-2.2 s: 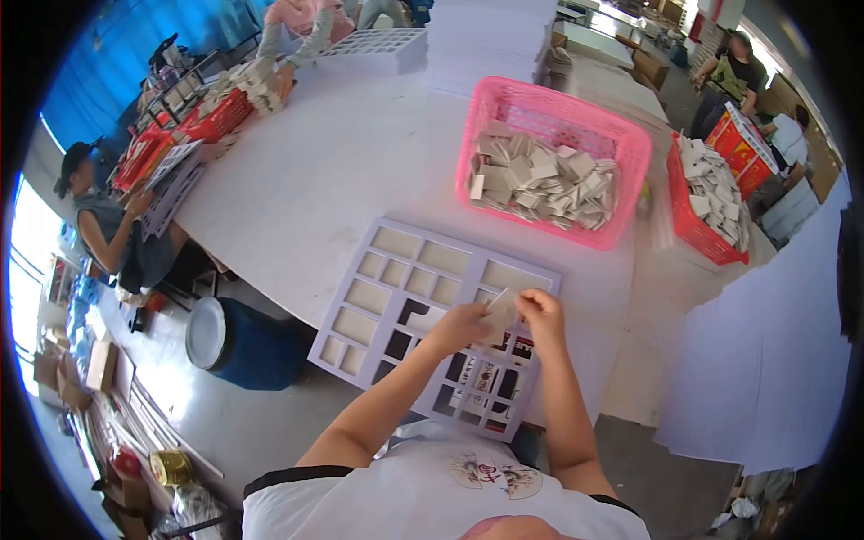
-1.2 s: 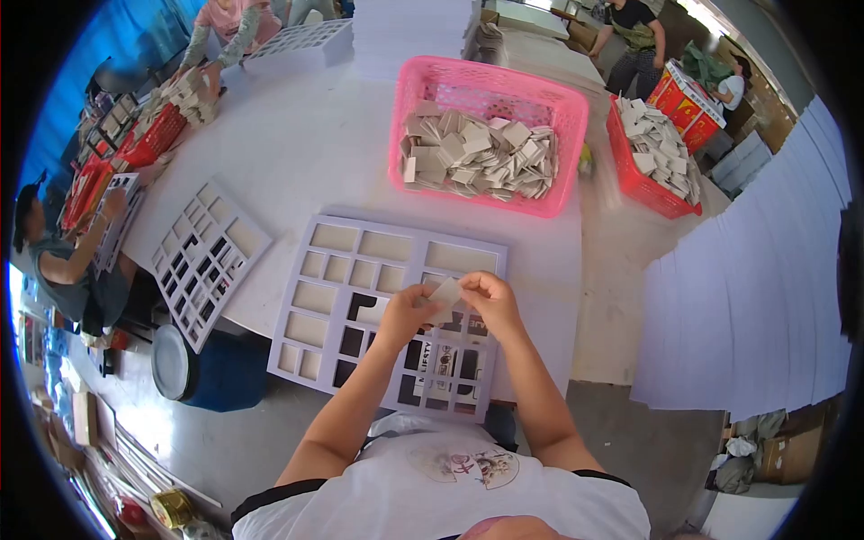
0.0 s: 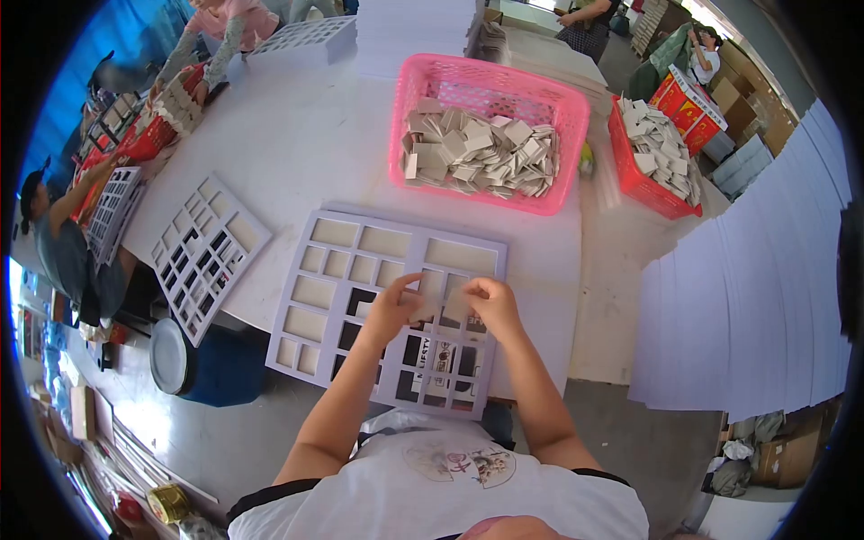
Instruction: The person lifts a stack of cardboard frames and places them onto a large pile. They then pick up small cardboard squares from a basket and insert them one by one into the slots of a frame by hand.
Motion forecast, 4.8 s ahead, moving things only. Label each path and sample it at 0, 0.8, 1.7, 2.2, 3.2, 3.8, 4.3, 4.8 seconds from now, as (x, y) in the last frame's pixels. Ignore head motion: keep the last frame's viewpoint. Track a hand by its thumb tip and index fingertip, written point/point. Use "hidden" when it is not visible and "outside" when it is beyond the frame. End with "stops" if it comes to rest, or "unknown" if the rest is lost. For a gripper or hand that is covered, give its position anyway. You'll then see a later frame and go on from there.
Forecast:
grey cardboard square: hidden hidden hidden hidden hidden (428, 292) (416, 346) (416, 346)
grey cardboard square: hidden hidden hidden hidden hidden (478, 300) (449, 348) (444, 349)
left hand: (420, 304)/(422, 276) (429, 304)/(434, 290) (423, 309)/(428, 300) (422, 296)/(426, 290) (441, 238)/(438, 233) (411, 285)/(418, 278) (420, 334)/(421, 329) (416, 337)/(417, 332)
right hand: (465, 297)/(462, 292) (466, 304)/(466, 292) (486, 314)/(484, 309) (482, 313)/(482, 307) (487, 260)/(487, 253) (494, 295)/(492, 290) (457, 339)/(454, 327) (451, 340)/(448, 334)

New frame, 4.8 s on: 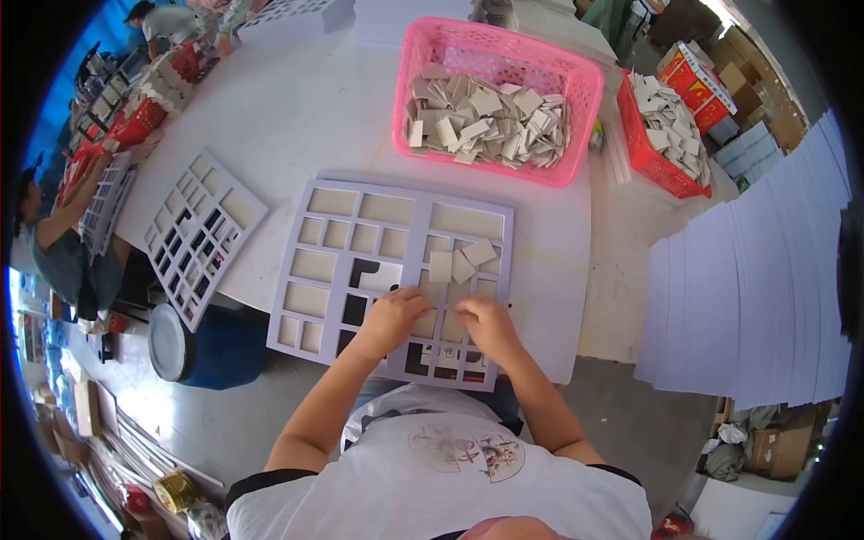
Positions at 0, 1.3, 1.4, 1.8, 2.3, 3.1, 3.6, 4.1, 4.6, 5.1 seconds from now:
lavender cardboard frame with slots: (201, 238) (201, 238) (201, 238) (201, 238) (201, 238) (201, 238) (201, 238) (203, 233) (296, 280) (296, 273)
grey cardboard square: (440, 266) (423, 331) (422, 336) (417, 342) (416, 356) stops
grey cardboard square: (462, 266) (486, 321) (483, 330) stops
grey cardboard square: (479, 252) (479, 252) (479, 252) (479, 252) (475, 250) (448, 361) stops
grey cardboard square: hidden hidden hidden hidden hidden hidden hidden (468, 155) (483, 263) (477, 369)
left hand: (424, 314)/(425, 309) (411, 323)/(412, 318) (412, 327)/(413, 323) (407, 332)/(410, 326) (409, 345)/(413, 340) (415, 355)/(418, 342) (287, 305)/(274, 293) (185, 319)/(189, 317) (301, 387)/(315, 385) (239, 358)/(245, 345)
right hand: (461, 317)/(457, 311) (493, 312)/(492, 308) (492, 319)/(491, 315) (489, 324)/(489, 316) (474, 253)/(486, 237) (457, 354)/(453, 345) (458, 336)/(460, 330) (473, 168)/(469, 160) (499, 260)/(498, 254) (489, 361)/(489, 357)

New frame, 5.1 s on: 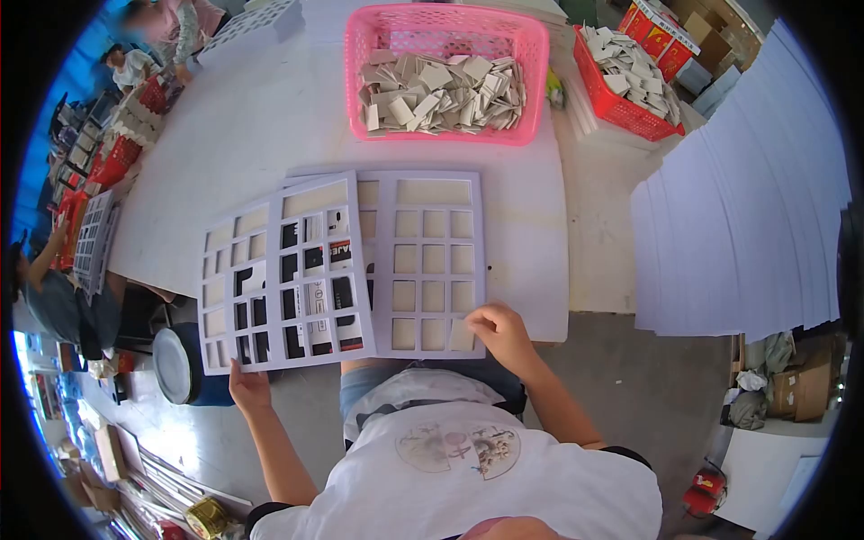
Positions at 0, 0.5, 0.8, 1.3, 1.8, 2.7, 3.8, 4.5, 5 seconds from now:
lavender cardboard frame with slots: (279, 273) (324, 279) (338, 276) (375, 270) (372, 262) stops
small bunch of cardboard squares: hidden hidden hidden hidden hidden (423, 174) (420, 200) hidden hidden
left hand: (233, 361)/(237, 347) (256, 372)/(260, 347) (266, 367)/(272, 344) (312, 347)/(322, 345) (314, 203)/(315, 207) (401, 171)/(403, 156) (391, 210)/(398, 200) (404, 208)/(408, 202) (437, 188)/(442, 181)
right hand: (473, 324)/(473, 320) (456, 341)/(463, 320) (469, 341)/(467, 330) (483, 291)/(488, 273) (470, 163)/(471, 146) (440, 167)/(440, 157) (442, 205)/(438, 188) (471, 211)/(469, 207) (481, 218)/(479, 203)

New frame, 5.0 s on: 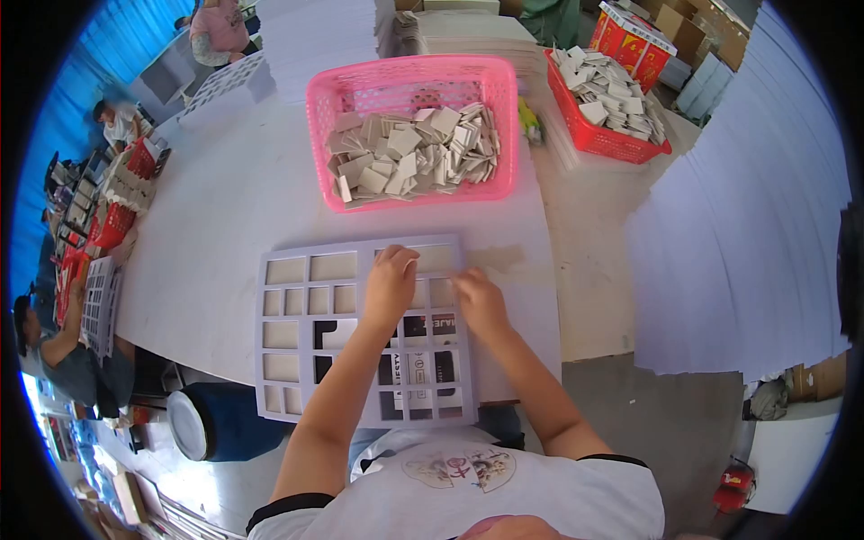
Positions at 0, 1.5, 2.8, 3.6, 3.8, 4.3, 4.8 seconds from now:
left hand: (413, 265)/(417, 257) (378, 320)/(381, 315) (439, 285)/(429, 245) (358, 283)/(351, 265) (356, 288)/(351, 271) (355, 290)/(350, 273) (369, 215)/(366, 199)
right hand: (462, 287)/(458, 274) (450, 316)/(447, 313) (512, 268)/(514, 259) (420, 318)/(420, 313) (422, 313)/(422, 310) (420, 321)/(418, 317) (417, 239)/(420, 226)

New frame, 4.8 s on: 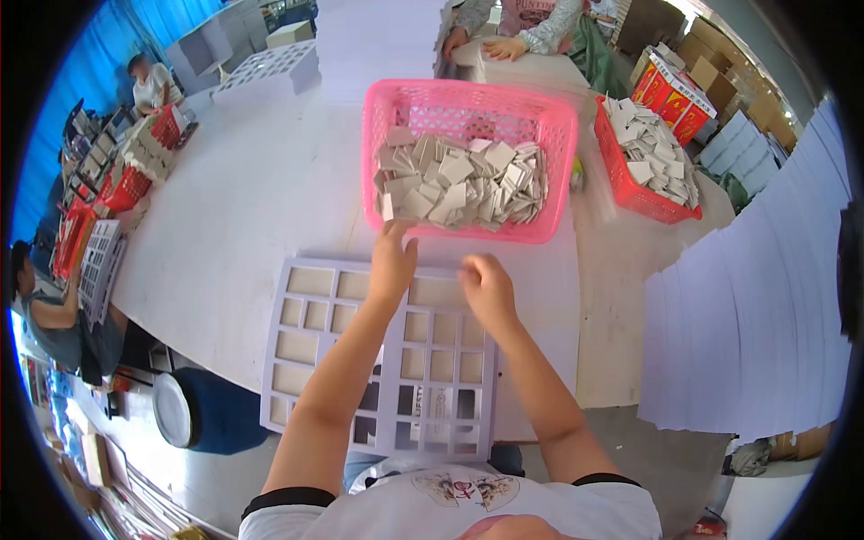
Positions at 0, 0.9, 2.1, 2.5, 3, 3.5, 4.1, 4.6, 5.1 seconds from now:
small stack of cardboard squares: hidden (456, 275) (473, 314) stops
grey cardboard square: hidden hidden (418, 340) (407, 366) (406, 399) stops
grey cardboard square: hidden hidden (452, 376) (440, 396) stops
grey cardboard square: hidden hidden hidden hidden (548, 416) (548, 416) hidden hidden (448, 406)
grey cardboard square: hidden hidden hidden hidden hidden hidden (640, 286) (609, 309) (567, 335)
left hand: (412, 242)/(413, 224) (423, 293)/(423, 280) (410, 337)/(404, 329) (393, 363)/(390, 359) (402, 391)/(399, 385) (409, 393)/(407, 389) (534, 409)/(543, 391) (531, 411)/(541, 399) (432, 397)/(437, 388)
right hand: (460, 276)/(465, 263) (458, 287)/(458, 284) (462, 369)/(460, 365) (448, 392)/(448, 385) (449, 393)/(449, 388) (447, 395)/(446, 389) (614, 333)/(617, 321) (615, 289)/(631, 275) (621, 285)/(625, 282)

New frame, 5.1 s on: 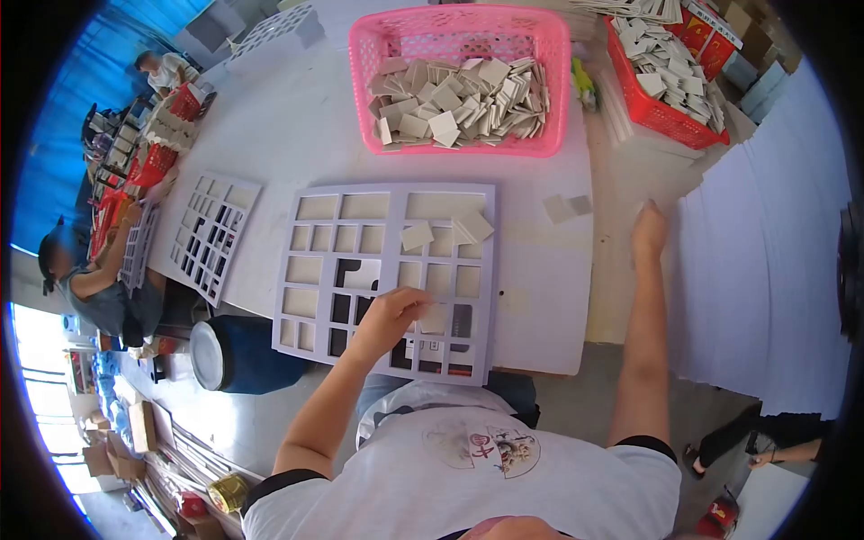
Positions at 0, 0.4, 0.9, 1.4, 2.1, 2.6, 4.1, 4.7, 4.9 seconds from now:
small stack of cardboard squares: (471, 227) (471, 227) (471, 227) (471, 227) (471, 227) (466, 229) (449, 234) stops
grey cardboard square: (432, 317) (399, 316) (376, 337) (373, 336) (385, 355) (389, 355) hidden hidden hidden
grey cardboard square: (569, 251) (521, 273) (460, 321) stops
grey cardboard square: (417, 235) (417, 235) (417, 235) (417, 235) (417, 235) (417, 235) (429, 356) stops
left hand: (421, 310)/(427, 302) (390, 305)/(396, 297) (373, 326)/(379, 320) (372, 326)/(377, 319) (387, 342)/(393, 336) (393, 347)/(392, 335) (420, 349)/(425, 342) stops
right hand: (642, 209)/(646, 206) (543, 263)/(541, 257) (468, 308)/(467, 303) (467, 311)/(466, 305) (476, 253)/(477, 244) (472, 236)/(473, 214) (468, 350)/(467, 346) stops

